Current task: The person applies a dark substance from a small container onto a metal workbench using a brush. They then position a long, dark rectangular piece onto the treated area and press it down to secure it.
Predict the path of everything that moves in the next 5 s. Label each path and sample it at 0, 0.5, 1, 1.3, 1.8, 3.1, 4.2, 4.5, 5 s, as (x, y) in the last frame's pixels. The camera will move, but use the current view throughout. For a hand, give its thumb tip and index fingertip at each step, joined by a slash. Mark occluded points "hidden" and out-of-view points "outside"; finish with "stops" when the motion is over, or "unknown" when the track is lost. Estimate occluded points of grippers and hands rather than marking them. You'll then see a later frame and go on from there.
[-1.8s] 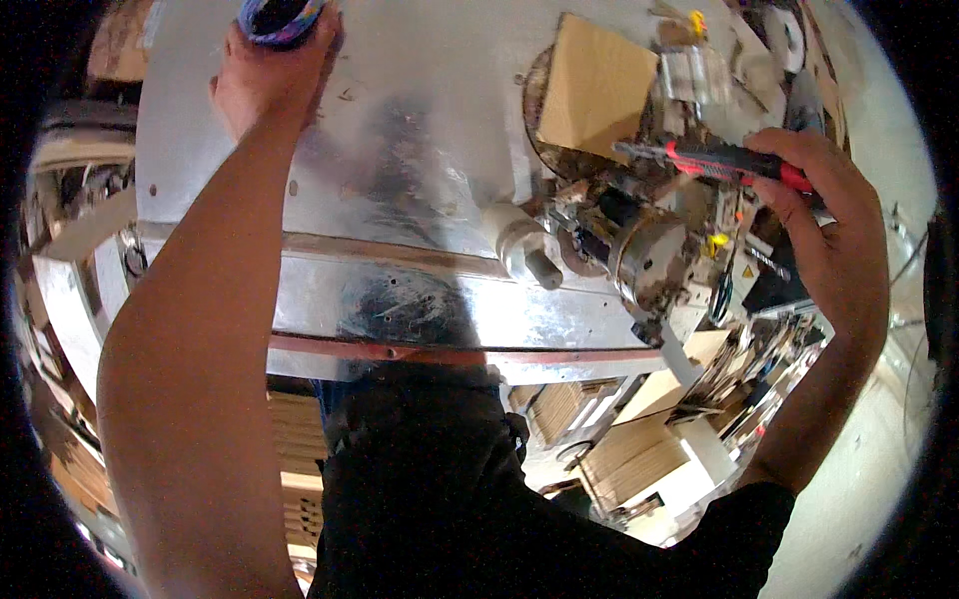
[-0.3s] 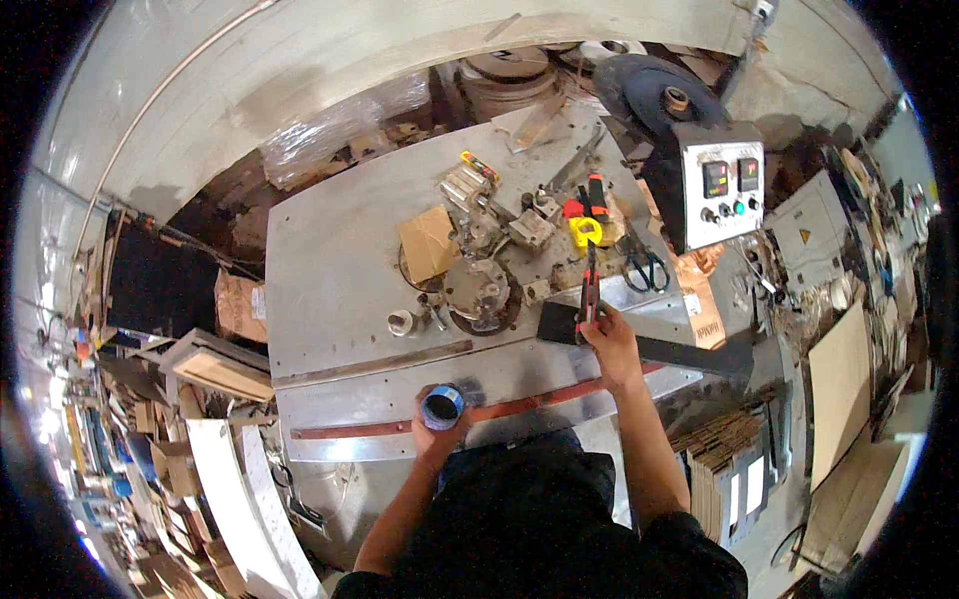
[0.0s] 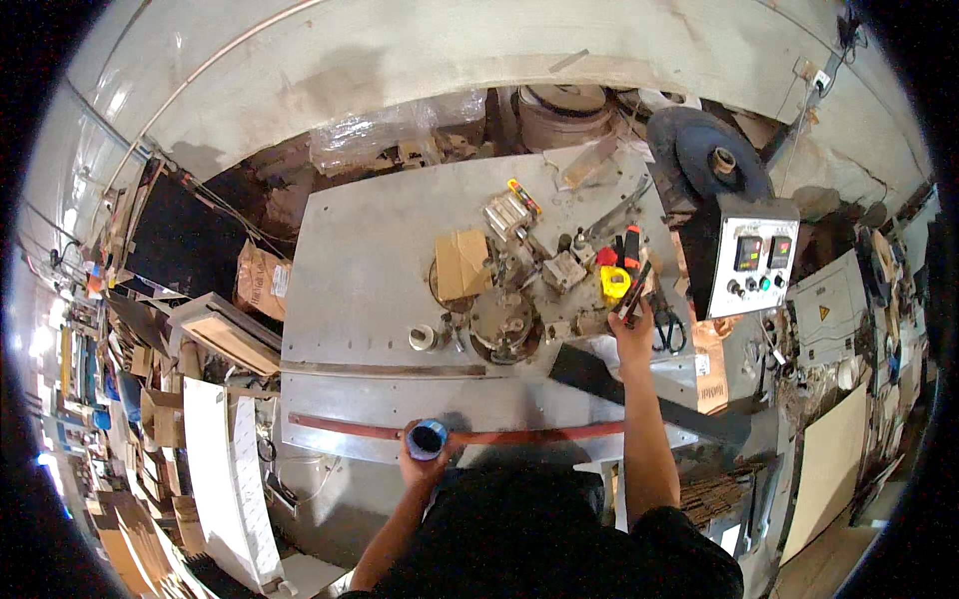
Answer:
small blue container: (427, 439) (356, 335) (518, 148) (551, 140) (585, 162) stops
red and black utility knife: (635, 292) (658, 271) stops
long black notched panel: (653, 404) (653, 404) (653, 404) (653, 404) (653, 404) (617, 418) (530, 415) (526, 420) (528, 425)
left hand: (448, 440)/(422, 420) (386, 339)/(350, 317) (534, 166)/(520, 145) (562, 153)/(545, 134) (595, 178)/(579, 149) (392, 391)/(384, 377) (415, 425)/(411, 415) (414, 420)/(405, 402) (454, 402)/(438, 368)
right hand: (613, 315)/(640, 294) (641, 288)/(653, 274) (596, 340)/(593, 324) (598, 351)/(593, 340) (601, 349)/(596, 334) (612, 432)/(620, 406) (523, 423)/(536, 396) (512, 423)/(534, 397) (519, 428)/(534, 406)

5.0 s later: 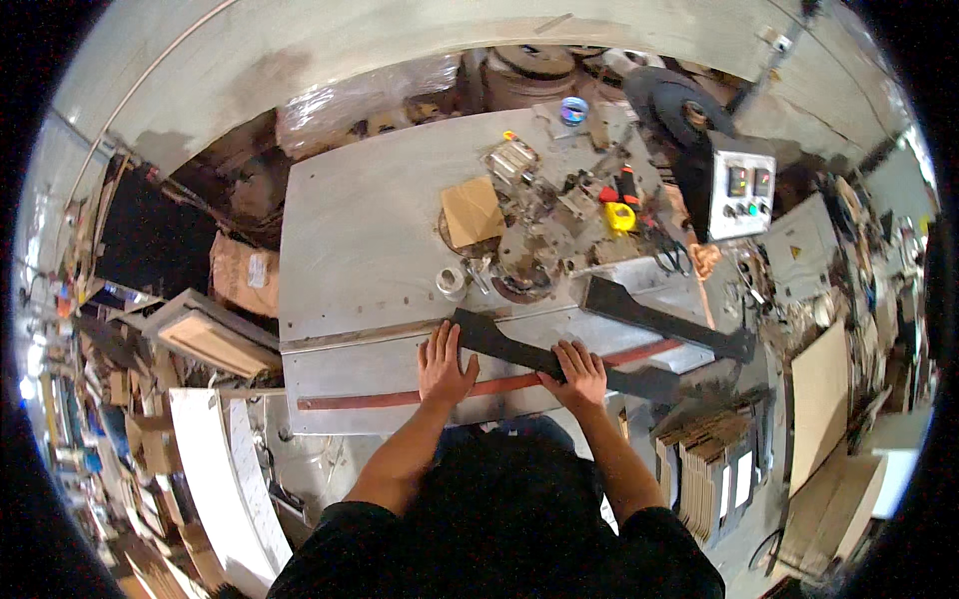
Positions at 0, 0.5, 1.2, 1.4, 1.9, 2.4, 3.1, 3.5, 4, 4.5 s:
long black notched panel: (557, 364) (551, 367) (561, 366) (560, 367) (561, 366) (565, 356) (567, 354) (566, 354) (536, 342) (518, 341)
left hand: (474, 358)/(452, 325) (468, 369)/(451, 333) (458, 368)/(446, 333) (457, 368)/(445, 333) (471, 369)/(451, 330) (501, 353)/(471, 320) (497, 348)/(470, 316) (490, 348)/(463, 317) (451, 343)/(438, 297) (442, 339)/(442, 302)
right hand: (544, 372)/(558, 346) (542, 381)/(557, 353) (535, 381)/(554, 353) (537, 379)/(554, 354) (534, 380)/(550, 349) (556, 368)/(559, 345) (541, 360)/(550, 334) (535, 359)/(543, 334) (509, 352)/(513, 327) (486, 351)/(491, 324)

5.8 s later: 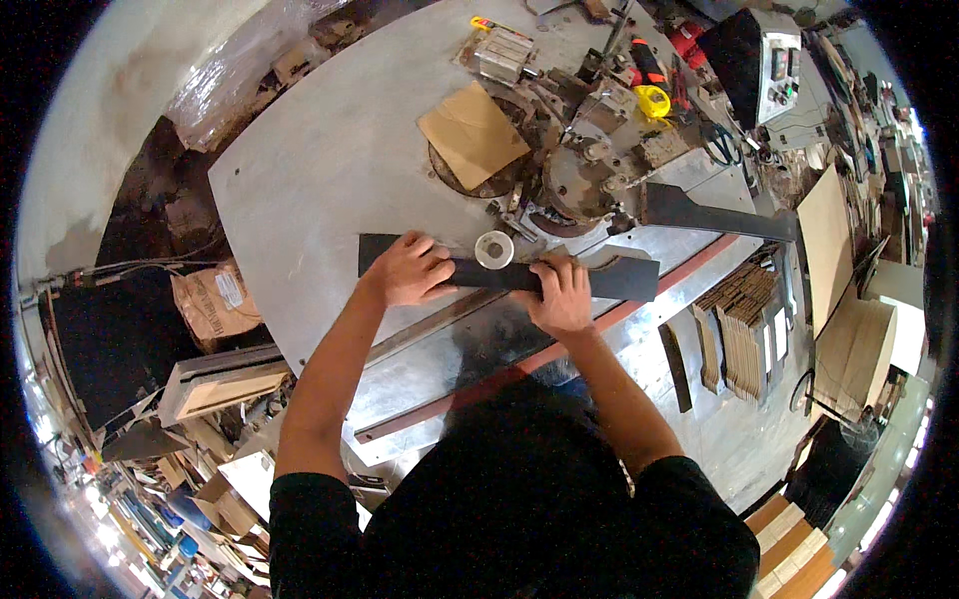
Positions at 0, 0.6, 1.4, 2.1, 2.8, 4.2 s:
long black notched panel: (509, 276) (477, 274) (436, 270) (405, 292) (373, 305) (467, 474)
left hand: (452, 286)/(441, 270) (410, 289)/(399, 263) (444, 287)/(433, 254) (402, 310)/(395, 273) (380, 320)/(358, 290) (417, 482)/(448, 458)
right hand: (521, 292)/(541, 266) (541, 295)/(555, 263) (570, 286)/(596, 265) (531, 305)/(541, 290) (495, 291)/(500, 270) (661, 221)/(502, 285)

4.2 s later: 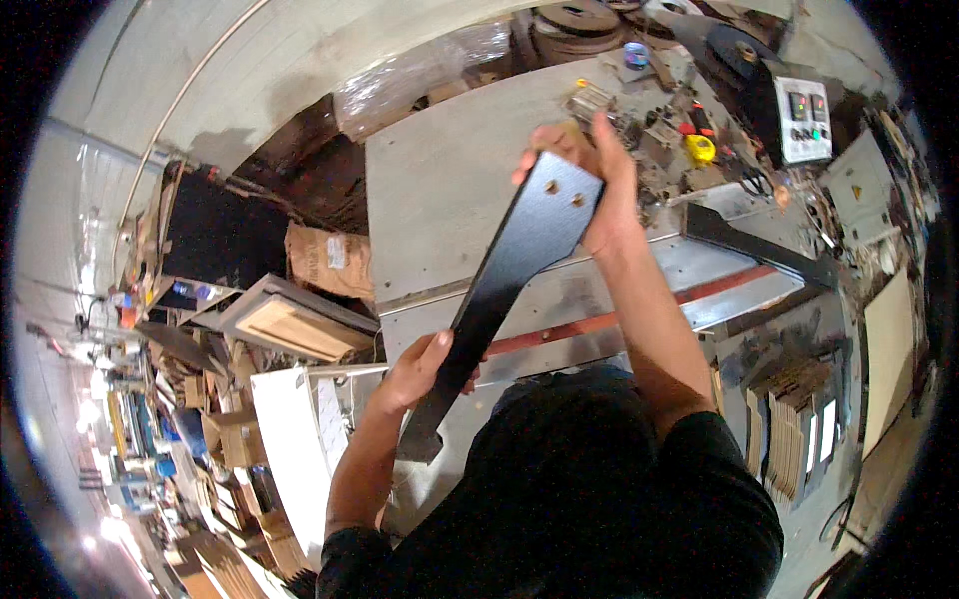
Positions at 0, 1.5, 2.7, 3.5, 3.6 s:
long black notched panel: (487, 304) (278, 221) (265, 344) (289, 428) (291, 430)
left hand: (443, 324)/(474, 351) (210, 203)/(292, 179) (200, 348)/(225, 309) (324, 425)/(329, 439) (324, 423)/(328, 437)
right hand: (613, 112)/(536, 129) (465, 255)/(419, 252) (383, 298)/(367, 378) (469, 331)/(475, 327) (470, 329)/(477, 325)

